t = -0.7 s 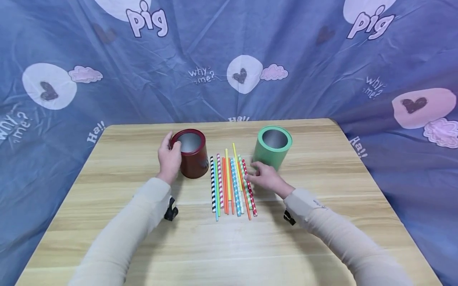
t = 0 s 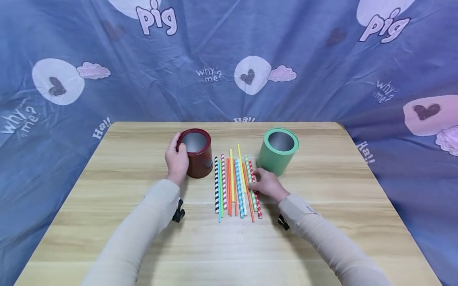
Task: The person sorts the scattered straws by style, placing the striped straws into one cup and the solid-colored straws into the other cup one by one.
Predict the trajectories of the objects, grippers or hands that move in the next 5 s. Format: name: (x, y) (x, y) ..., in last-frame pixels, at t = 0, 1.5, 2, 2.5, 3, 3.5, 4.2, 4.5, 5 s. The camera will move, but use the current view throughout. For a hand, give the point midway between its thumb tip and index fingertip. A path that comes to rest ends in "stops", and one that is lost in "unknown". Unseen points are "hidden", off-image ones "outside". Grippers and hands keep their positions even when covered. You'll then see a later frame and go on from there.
red polka-dot straw: (255, 189) (258, 184) (251, 171) (242, 154) (231, 130) (225, 114) (213, 122) (209, 131) (204, 136)
right hand: (255, 180) (257, 174) (250, 160) (242, 143) (233, 119) (229, 104) (215, 118) (211, 126) (208, 131)

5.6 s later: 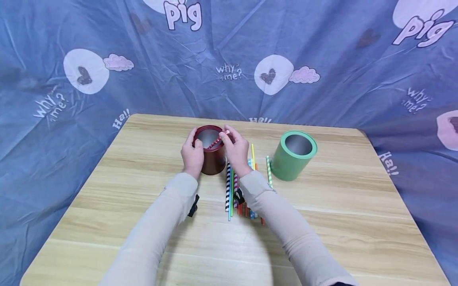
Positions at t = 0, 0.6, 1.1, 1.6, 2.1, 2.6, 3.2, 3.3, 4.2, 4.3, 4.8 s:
green and white striped straw: (270, 176) (270, 176) (270, 176) (270, 176) (270, 176) (266, 181) (266, 179) (265, 180) (259, 178) (257, 176) (245, 167)
right hand: (226, 128) (242, 131) (257, 142) (268, 160) (273, 174) (272, 178) (273, 179) (273, 180) (265, 175) (263, 173) (251, 161)

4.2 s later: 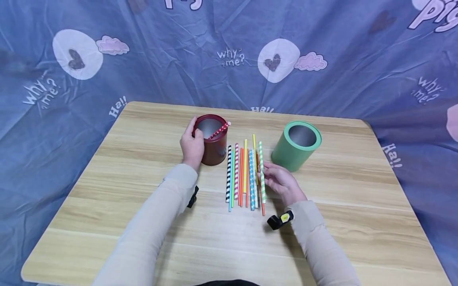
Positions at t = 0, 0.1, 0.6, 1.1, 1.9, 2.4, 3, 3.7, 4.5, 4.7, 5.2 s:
green and white striped straw: (262, 172) (261, 171) (248, 161) (244, 145) (242, 120) (243, 110) (233, 119) (221, 130) stops
right hand: (267, 167) (265, 166) (254, 153) (248, 138) (247, 120) (246, 109) (239, 117) (236, 117) (250, 121) (255, 127) (261, 141)

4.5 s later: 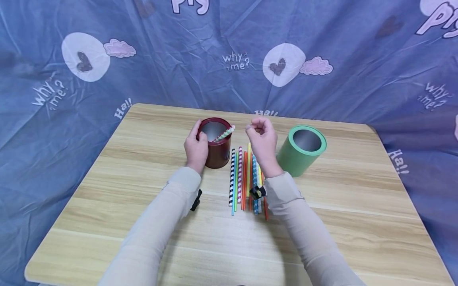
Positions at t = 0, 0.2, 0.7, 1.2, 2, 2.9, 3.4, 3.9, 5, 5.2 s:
solid yellow straw: (260, 175) (260, 175) (260, 175) (260, 175) (260, 175) (260, 175) (260, 175) (255, 157) (261, 160) (261, 160)
right hand: (255, 124) (260, 130) (266, 144) (266, 164) (264, 174) (260, 174) (260, 173) (261, 173) (267, 171) (268, 170)

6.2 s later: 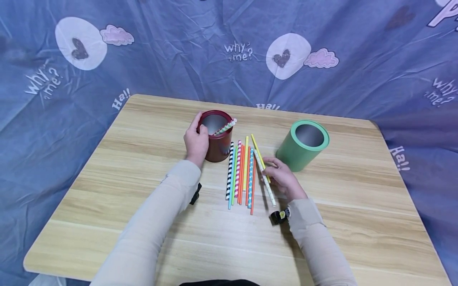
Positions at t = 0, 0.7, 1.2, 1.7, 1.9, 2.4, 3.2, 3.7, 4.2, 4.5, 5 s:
pale cream patterned straw: (265, 177) (263, 175) (265, 174) (264, 170) (264, 168) (264, 165) (262, 155) (264, 135) (261, 115) (257, 106) (241, 104)
right hand: (268, 166) (266, 169) (265, 171) (265, 166) (266, 165) (267, 163) (268, 152) (270, 135) (265, 116) (259, 107) (244, 105)

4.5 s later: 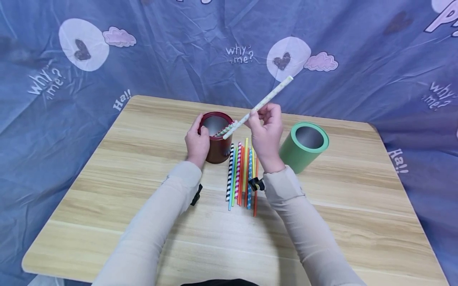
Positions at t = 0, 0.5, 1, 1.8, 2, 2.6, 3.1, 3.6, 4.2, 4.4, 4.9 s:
pale cream patterned straw: (258, 108) (242, 106) (232, 111) (225, 127) stops
right hand: (260, 109) (245, 106) (237, 111) (251, 111) (258, 117) (258, 147) (258, 162) (256, 169) (254, 168) stops

